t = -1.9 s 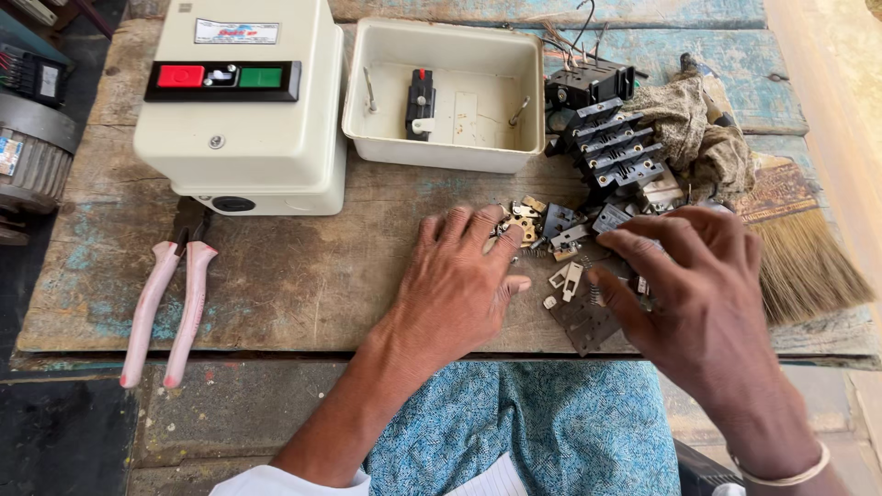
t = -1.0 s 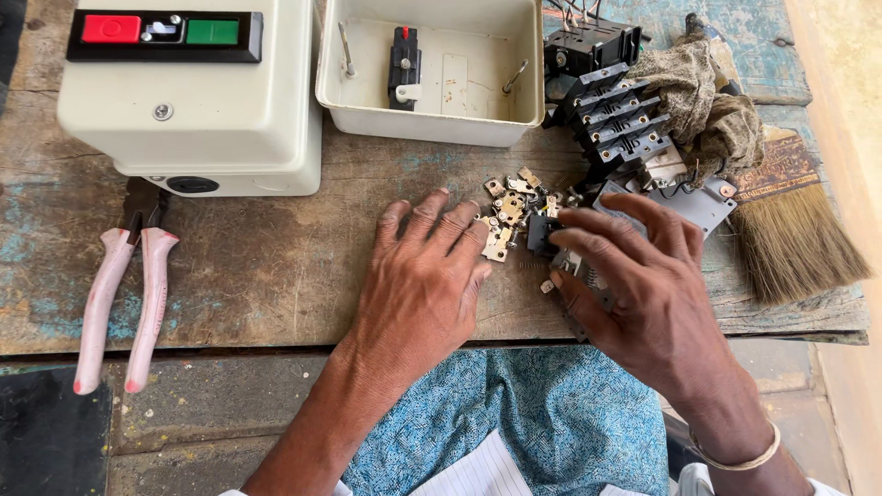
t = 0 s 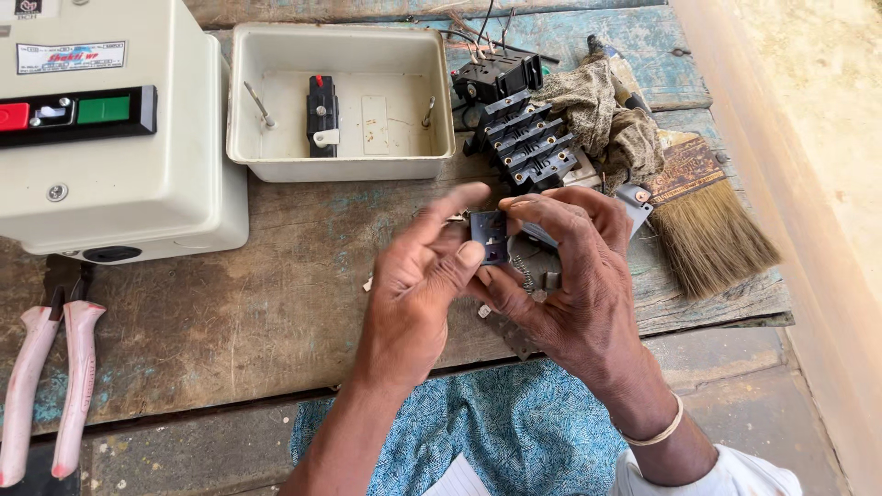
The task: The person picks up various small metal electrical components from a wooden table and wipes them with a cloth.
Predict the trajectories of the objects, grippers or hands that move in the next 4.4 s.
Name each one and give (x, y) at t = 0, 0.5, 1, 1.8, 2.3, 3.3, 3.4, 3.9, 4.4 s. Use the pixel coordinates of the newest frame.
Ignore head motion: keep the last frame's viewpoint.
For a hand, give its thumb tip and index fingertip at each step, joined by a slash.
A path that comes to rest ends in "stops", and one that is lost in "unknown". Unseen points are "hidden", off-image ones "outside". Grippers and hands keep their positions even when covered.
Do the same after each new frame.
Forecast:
small black plastic block: (488, 236) (523, 223) (511, 242) (487, 257) (473, 266) hidden hidden hidden hidden
dirty beige cloth: (604, 117) (587, 99) (695, 127) (509, 218) (502, 227) (475, 276) (485, 282) (496, 272) (501, 272)
left hand: (479, 248)/(487, 195) (450, 202)/(518, 185) (414, 220)/(519, 201) (502, 280)/(522, 228) (482, 279)/(491, 237) (450, 305)/(431, 255) (464, 308)/(437, 254) (461, 323)/(442, 259) (466, 312)/(455, 254)
right hand: (476, 281)/(516, 206) (589, 126)/(600, 62) (710, 192)/(741, 136) (503, 278)/(515, 251) (496, 255)/(497, 234) (465, 272)/(473, 247) (481, 256)/(483, 242) (491, 284)/(482, 246) (501, 292)/(489, 262)

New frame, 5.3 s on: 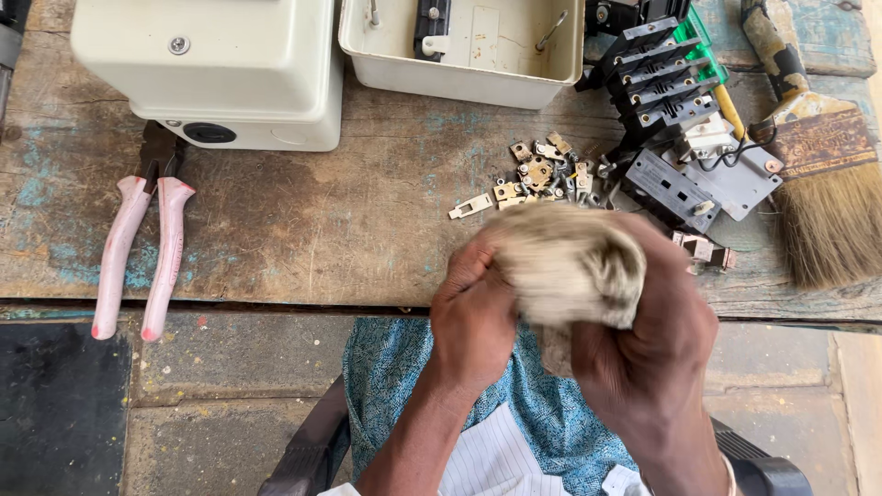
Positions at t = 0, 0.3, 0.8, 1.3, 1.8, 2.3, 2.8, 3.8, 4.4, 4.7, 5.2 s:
small black plastic block: hidden hidden (523, 229) hidden hidden hidden (504, 234) hidden hidden (532, 242) (506, 228)
dirty beige cloth: (568, 269) (566, 226) (556, 258) (546, 275) (517, 271) (528, 292) (530, 299) (539, 273) (535, 250) (572, 265) (540, 255)
left hand: (510, 255)/(540, 232) (514, 233)/(566, 244) (492, 218)/(541, 219) (511, 246)/(568, 245) (473, 230)/(522, 232) (460, 224)/(513, 206) (468, 218)/(509, 206) (520, 256)/(532, 227) (520, 268)/(516, 249) (522, 254)/(518, 239) (514, 234)/(534, 242)
right hand: (579, 256)/(579, 230) (563, 267)/(564, 244) (557, 289)/(555, 266) (569, 233)/(563, 209) (536, 219)/(544, 205) (557, 229)/(564, 210) (562, 254)/(579, 224) (542, 243)/(550, 223) (554, 219)/(553, 220) (612, 186)/(600, 204) (551, 220)/(552, 230)

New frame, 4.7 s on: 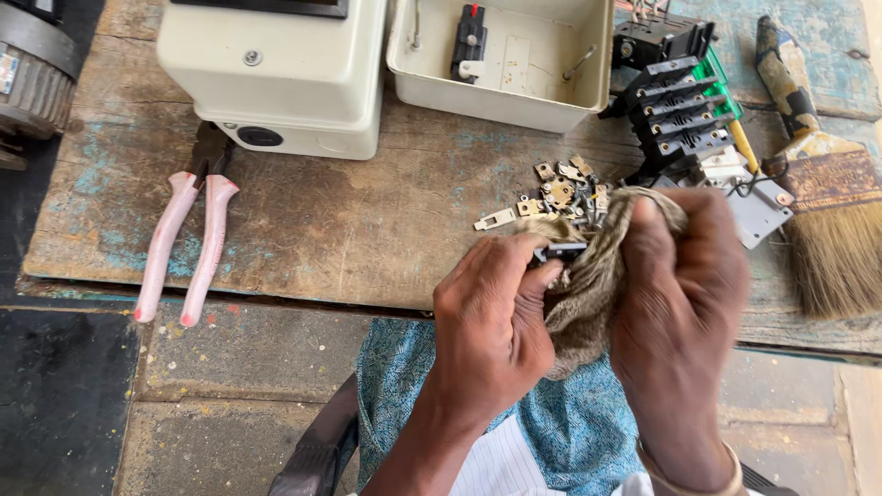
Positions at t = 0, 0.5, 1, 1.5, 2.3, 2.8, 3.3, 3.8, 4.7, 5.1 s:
small black plastic block: (560, 252) (534, 240) (516, 234) (514, 226) (535, 241) (538, 233) (534, 235) (515, 235) (495, 229) (501, 230)
dirty beige cloth: (595, 276) (565, 265) (557, 246) (556, 281) (559, 278) (595, 265) (568, 263) (542, 295) (543, 238) (538, 244)
left hand: (550, 263)/(547, 248) (542, 245)/(559, 254) (526, 241)/(539, 250) (515, 230)/(524, 221) (513, 231)/(526, 256) (521, 245)/(534, 268) (522, 235)/(541, 273) (486, 230)/(519, 245) (494, 246)/(526, 278) (489, 250)/(521, 282)
right hand: (636, 204)/(623, 221) (577, 233)/(577, 243) (571, 245)/(572, 250) (567, 242)/(565, 231) (572, 265)/(577, 237) (620, 229)/(613, 219) (575, 242)/(568, 246) (536, 296)/(544, 292) (550, 249)/(555, 236) (548, 246)/(553, 248)

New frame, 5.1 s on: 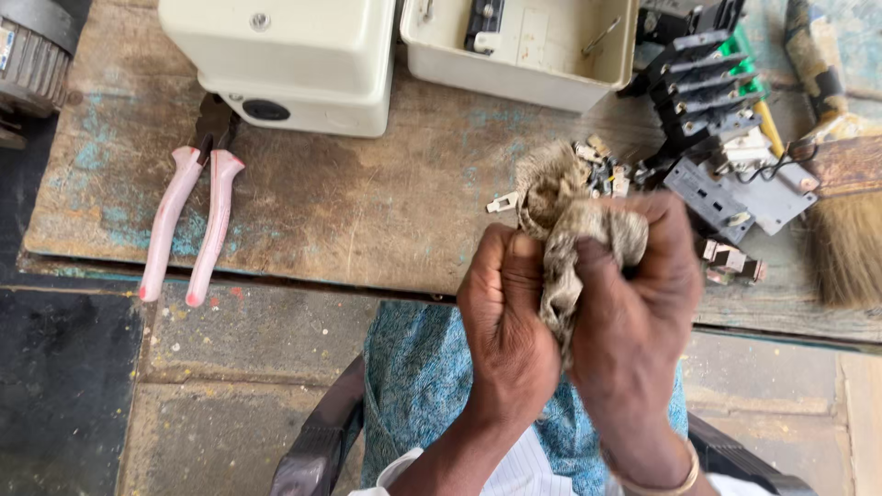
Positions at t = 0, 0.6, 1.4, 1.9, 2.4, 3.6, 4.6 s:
dirty beige cloth: (573, 234) (592, 230) (566, 247) (560, 235) (569, 275) (539, 300) (674, 319)
left hand: (521, 238)/(551, 274) (553, 240)/(554, 288) (530, 238)/(534, 277) (514, 224)/(529, 256) (523, 219)/(537, 225) (516, 219)/(532, 210) (512, 236)/(508, 184)
right hand: (584, 237)/(590, 240) (580, 235)/(594, 212) (559, 244)/(576, 226) (566, 261)/(561, 219) (596, 237)/(579, 211) (538, 273)/(539, 266) (743, 272)/(732, 262)

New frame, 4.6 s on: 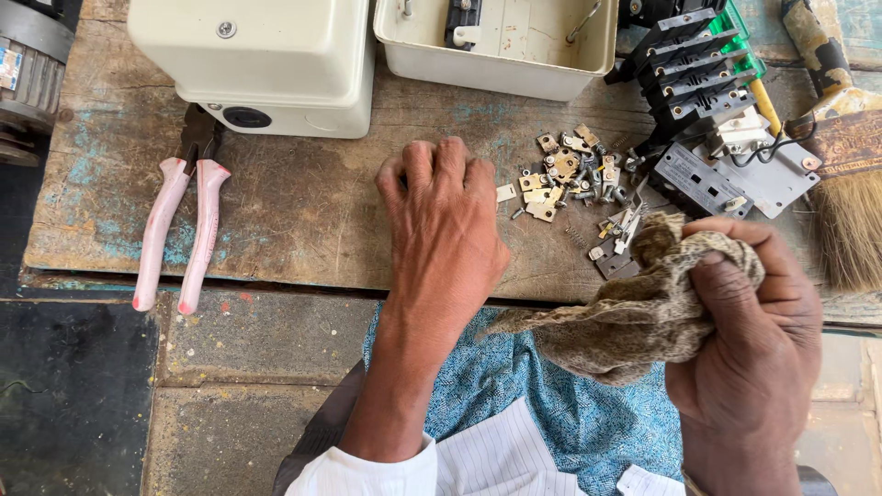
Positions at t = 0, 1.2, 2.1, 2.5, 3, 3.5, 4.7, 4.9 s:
dirty beige cloth: (648, 303) (609, 217) (548, 274) (586, 290) (572, 271) (570, 263) (571, 256) (612, 255)
slotted flat metal strip: (502, 194) (550, 249) (552, 251) (552, 251) hidden hidden (534, 248) (524, 233)
left hand: (487, 230)/(477, 179) (549, 258)/(531, 218) (512, 238)/(510, 251) (548, 248)/(541, 254) (545, 268)/(540, 266) (544, 294)/(539, 280) (525, 261)/(519, 273) (491, 238)/(505, 259)
right hand: (713, 250)/(701, 241) (617, 164)/(612, 175) (551, 281)/(545, 256) (589, 271)/(580, 272) (567, 272)/(557, 244) (565, 259)/(554, 250) (580, 226)/(563, 218) (618, 230)/(605, 206)

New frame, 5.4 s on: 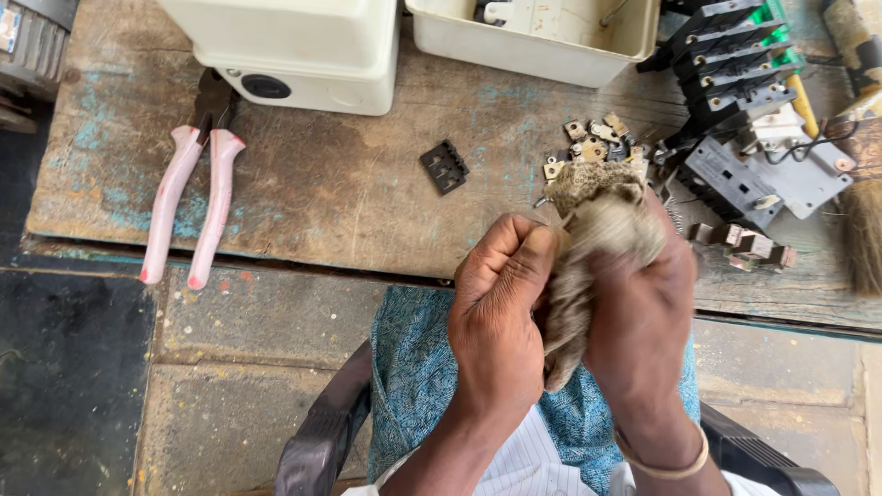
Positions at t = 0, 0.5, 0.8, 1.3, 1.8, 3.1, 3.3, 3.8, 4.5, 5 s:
dirty beige cloth: (593, 245) (712, 285) (687, 292) (710, 288) (655, 238) (628, 254) (640, 240) (633, 252) (615, 276) (618, 271)
slotted flat metal strip: (564, 223) (457, 169) (463, 169) (472, 169) stops
small brass contact plate: (561, 199) (561, 199) (561, 199) (585, 214) (633, 232) hidden hidden hidden (594, 233) (600, 230)
left hand: (530, 239)/(555, 263) (451, 177)/(439, 201) (488, 190)/(493, 158) (561, 214)/(583, 193) (616, 256)/(607, 228) (591, 248)/(597, 244) (606, 251)/(600, 253) (595, 247)/(600, 247) (589, 241)/(601, 229) (585, 238)/(587, 240)
right hand: (589, 226)/(580, 220) (802, 222)/(748, 231) (773, 239)/(723, 236) (775, 243)/(743, 232) (664, 212)/(639, 211) (624, 249)/(634, 226) (634, 219)/(633, 211) (623, 235)/(629, 239) (625, 261)/(633, 212) (653, 225)/(640, 207)

